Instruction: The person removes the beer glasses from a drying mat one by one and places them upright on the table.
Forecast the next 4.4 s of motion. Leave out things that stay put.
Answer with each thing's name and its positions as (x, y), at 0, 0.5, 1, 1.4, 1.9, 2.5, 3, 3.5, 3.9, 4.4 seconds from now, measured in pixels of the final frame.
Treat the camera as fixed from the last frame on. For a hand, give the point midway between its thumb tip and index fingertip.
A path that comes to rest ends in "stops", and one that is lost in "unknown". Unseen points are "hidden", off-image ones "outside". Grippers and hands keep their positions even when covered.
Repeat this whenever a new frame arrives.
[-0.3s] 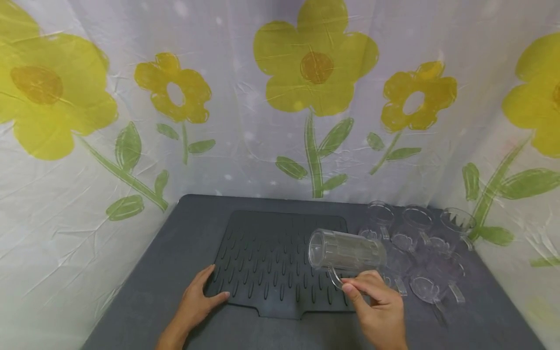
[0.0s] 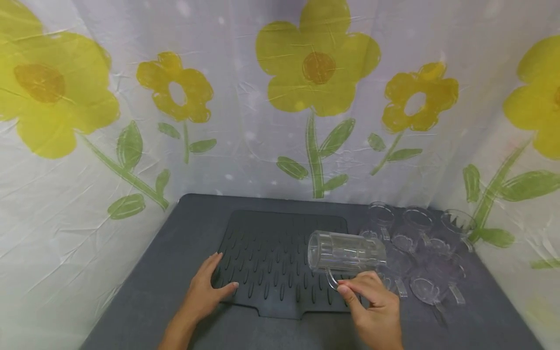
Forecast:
clear beer glass with handle: (346, 253) (338, 256) (329, 261) (322, 263) (317, 261) (319, 260) (316, 258) (307, 259) (306, 260) (327, 249)
left hand: (226, 266) (256, 252) (287, 255) (290, 260) (285, 259) (287, 264) (290, 267) (295, 270) (295, 272) (279, 264)
right hand: (332, 285) (322, 290) (313, 296) (307, 297) (334, 288) (334, 285) (329, 280) (307, 288) (308, 291) (332, 282)

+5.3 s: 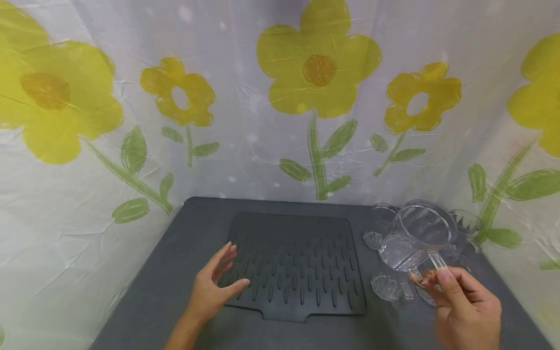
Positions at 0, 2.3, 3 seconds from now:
clear beer glass with handle: (416, 236) (499, 285) hidden
left hand: (235, 260) (218, 286) (218, 287)
right hand: (430, 271) (514, 308) unknown

